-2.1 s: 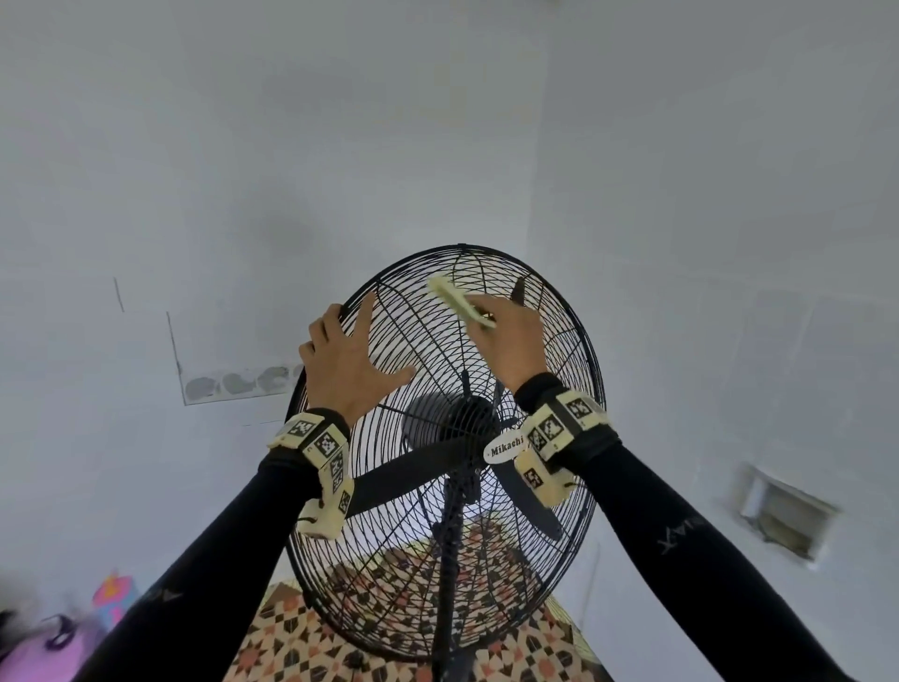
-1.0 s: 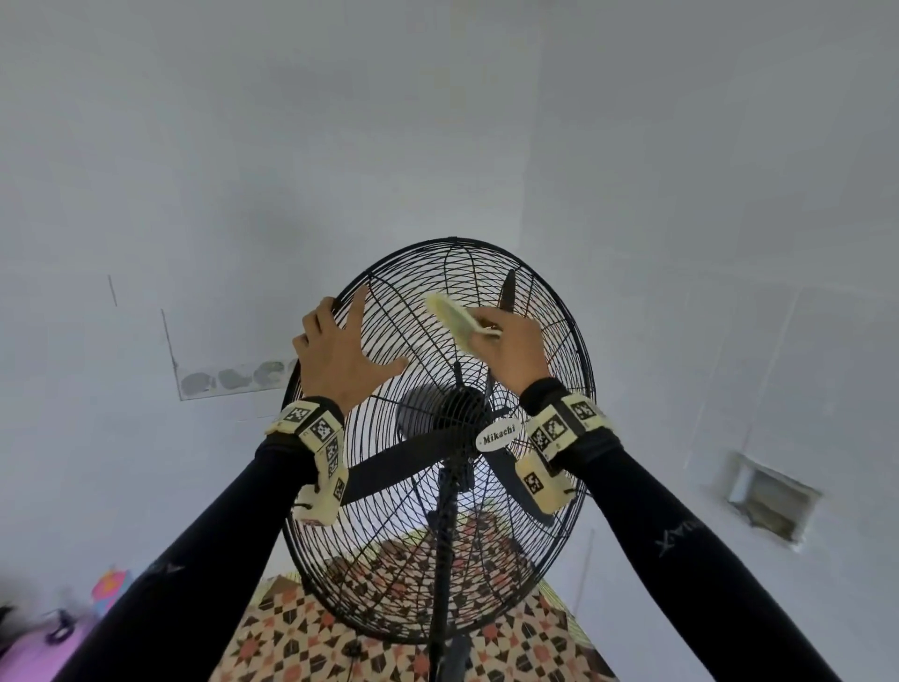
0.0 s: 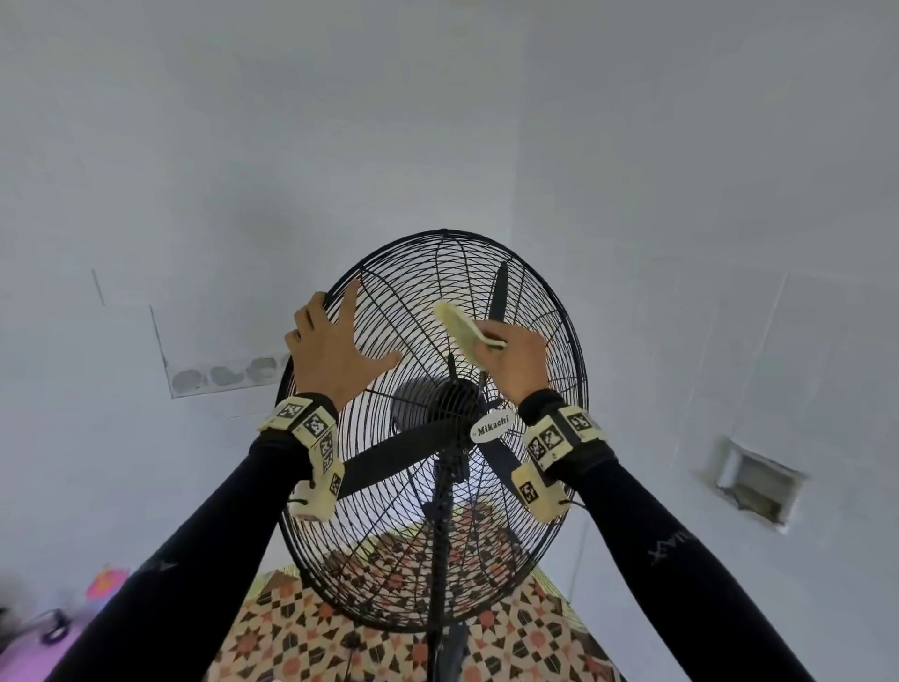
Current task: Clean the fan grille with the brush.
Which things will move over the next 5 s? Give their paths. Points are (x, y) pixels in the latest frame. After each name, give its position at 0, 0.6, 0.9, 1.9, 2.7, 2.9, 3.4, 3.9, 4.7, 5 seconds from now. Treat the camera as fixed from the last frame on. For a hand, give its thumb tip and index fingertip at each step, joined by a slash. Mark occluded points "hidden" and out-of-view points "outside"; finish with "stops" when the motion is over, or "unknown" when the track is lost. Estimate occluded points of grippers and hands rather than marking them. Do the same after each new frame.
yellow scrub brush: (461, 330) (476, 344) (476, 348) (478, 396) (494, 385) (496, 376) (451, 408) (363, 238) (378, 278) (359, 263)
right hand: (471, 342)/(473, 323) (480, 356)/(486, 340) (482, 366)/(490, 347) (490, 408)/(497, 393) (497, 414)/(500, 397) (500, 397)/(505, 384) (458, 413)/(465, 400) (351, 217)/(353, 217) (331, 219)/(363, 245) (348, 264)/(357, 251)

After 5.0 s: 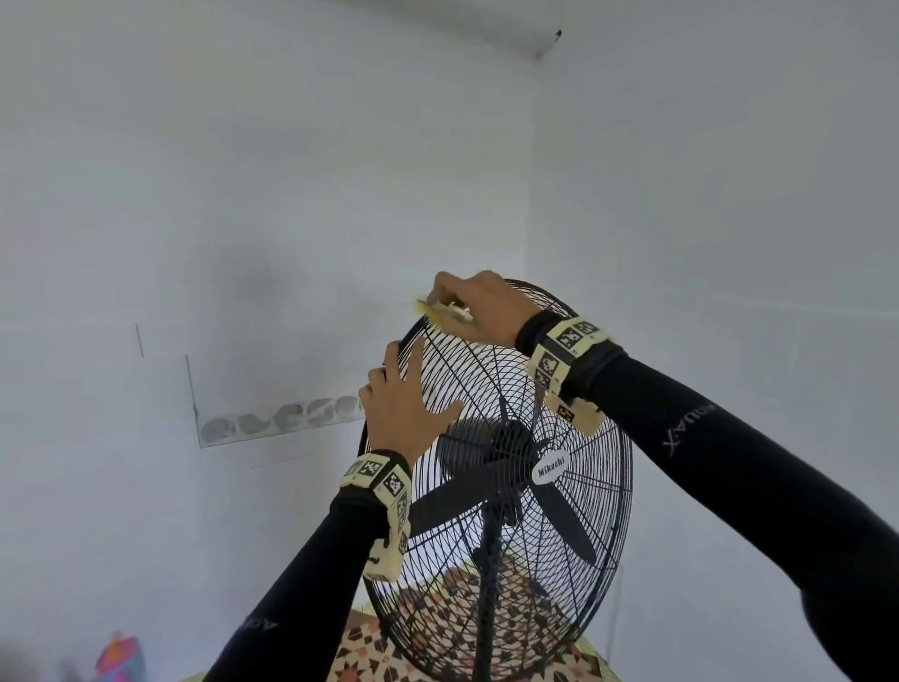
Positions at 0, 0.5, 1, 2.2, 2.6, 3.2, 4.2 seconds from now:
yellow scrub brush: (441, 312) (485, 347) (502, 369) (533, 403) (544, 430) (569, 451) (453, 303)
left hand: (462, 402)/(415, 346) (460, 400)/(415, 344) (462, 402)/(413, 346) (461, 406)/(415, 348) (463, 404)/(413, 348) (464, 404)/(413, 348) (448, 433)/(379, 400)
right hand: (433, 313)/(437, 302) (483, 360)/(470, 306) (497, 376)/(485, 351) (536, 416)/(524, 381) (550, 440)/(536, 407) (569, 451)/(555, 435) (476, 329)/(450, 311)

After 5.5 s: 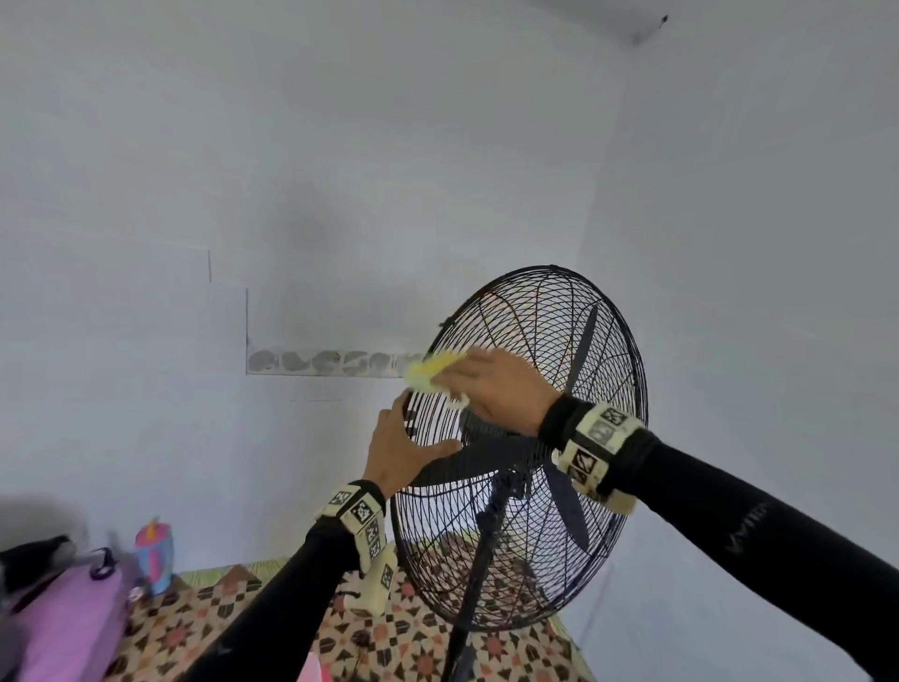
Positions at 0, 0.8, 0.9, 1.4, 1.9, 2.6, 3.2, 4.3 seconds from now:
yellow scrub brush: (434, 373) (458, 321) (438, 364) (489, 279) (482, 315) (513, 312) (463, 377) (511, 370)
left hand: (460, 441)/(414, 392) (464, 444)/(415, 394) (462, 441)/(413, 391) (462, 444)/(415, 391) (465, 444)/(418, 389) (457, 445)/(415, 392) (447, 439)/(396, 376) (471, 415)/(405, 375)
right hand: (467, 397)/(441, 378) (480, 341)/(461, 335) (467, 363)/(444, 363) (507, 287)/(495, 277) (505, 352)/(488, 324) (529, 351)/(526, 312) (484, 422)/(471, 417) (525, 408)/(517, 377)

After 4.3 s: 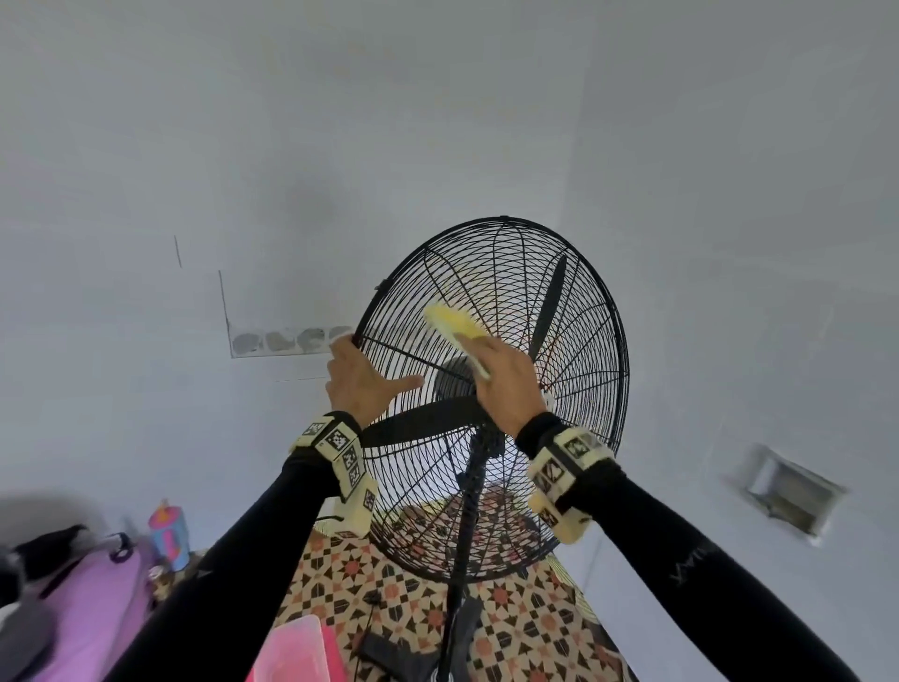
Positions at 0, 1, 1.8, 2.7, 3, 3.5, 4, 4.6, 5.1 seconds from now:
yellow scrub brush: (457, 329) (473, 350) (509, 351) (520, 383) (529, 386) (516, 409) (406, 336) (368, 343) (366, 348)
left hand: (423, 378)/(355, 343) (421, 380)/(355, 346) (423, 380)/(357, 349) (421, 380)/(356, 348) (420, 379)/(352, 346) (419, 377)/(351, 344) (417, 382)/(361, 344) (407, 398)/(354, 364) (405, 398)/(353, 365)
right hand: (474, 366)/(463, 335) (482, 366)/(487, 349) (518, 387)/(519, 360) (535, 409)/(536, 393) (543, 414)/(541, 398) (527, 432)/(526, 421) (429, 345)/(432, 322) (310, 312)/(329, 308) (329, 329)/(345, 317)

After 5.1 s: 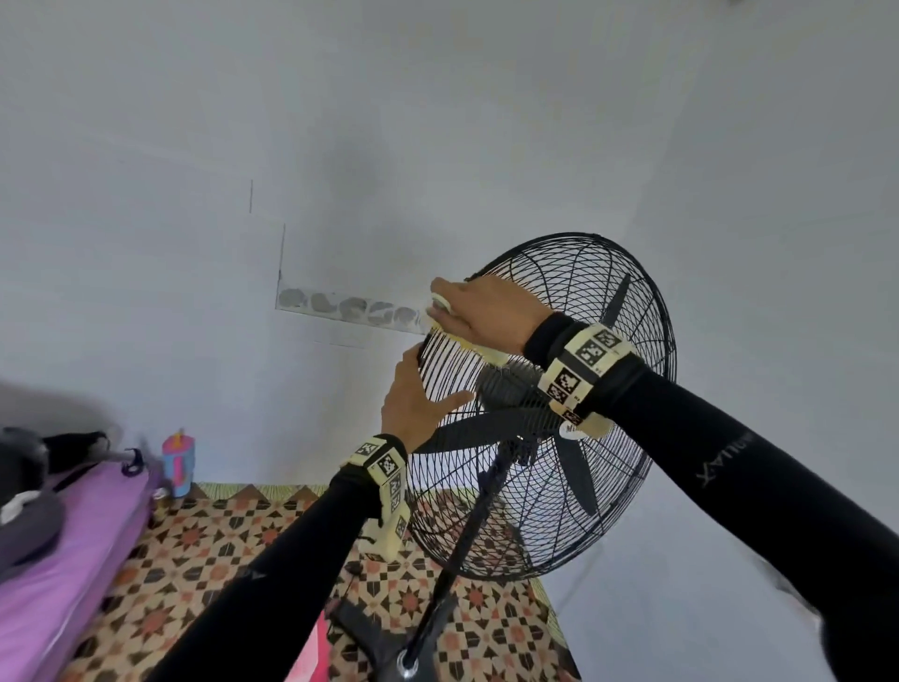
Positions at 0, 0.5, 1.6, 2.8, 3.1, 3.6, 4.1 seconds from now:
yellow scrub brush: (461, 335) (476, 327) (542, 400) (582, 424) (581, 430) (551, 404) (518, 328)
left hand: (472, 389)/(425, 346) (498, 373)/(442, 317) (486, 382)/(439, 323) (485, 385)/(444, 324) (484, 384)/(442, 324) (483, 387)/(444, 325) (436, 348)/(445, 325)
right hand: (432, 309)/(447, 301) (486, 345)/(468, 303) (538, 412)/(532, 376) (583, 437)/(573, 400) (589, 452)/(575, 417) (564, 432)/(555, 399) (524, 332)/(544, 302)

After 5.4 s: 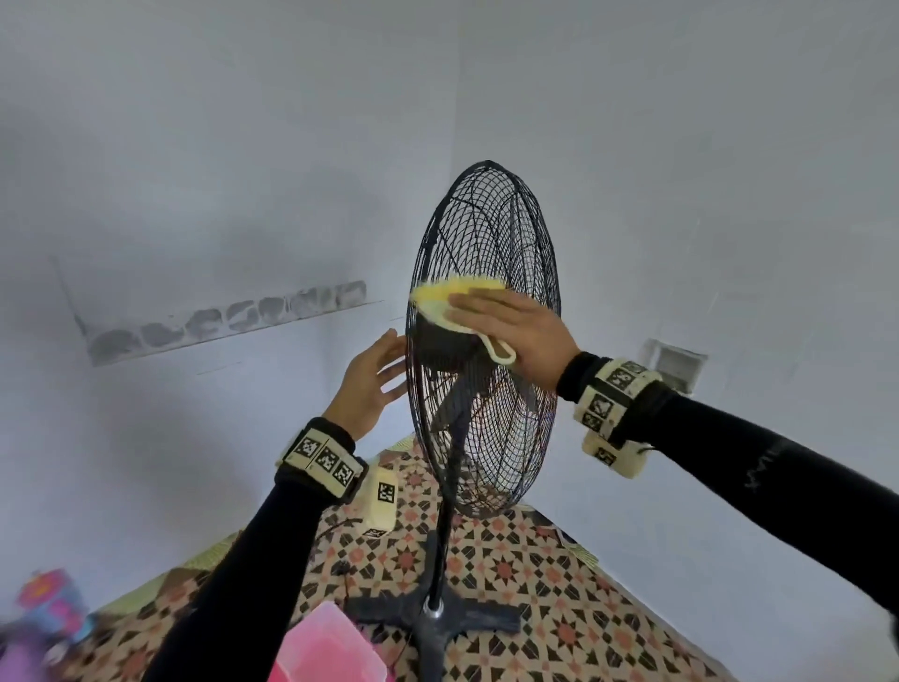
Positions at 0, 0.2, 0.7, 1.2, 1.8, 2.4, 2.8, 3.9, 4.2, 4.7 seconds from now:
yellow scrub brush: (457, 305) (455, 443) (458, 358) (478, 340) (478, 378) (489, 390) (496, 394) (541, 347) (526, 330) (524, 361)
left hand: (395, 333)/(413, 345) (387, 324)/(410, 344) (373, 345)/(397, 336) (416, 347)/(413, 344) (400, 357)/(427, 346) (399, 358)/(407, 350) (399, 361)/(406, 352) (401, 362)/(411, 354) (408, 364)/(412, 358) (417, 363)/(408, 358)
right hand: (484, 346)/(451, 315) (489, 449)/(452, 451) (474, 362)/(457, 355) (485, 352)/(480, 338) (488, 378)/(483, 370) (500, 394)/(493, 387) (512, 400)/(503, 397) (543, 345)/(552, 311) (543, 325)/(550, 333) (538, 350)/(538, 363)

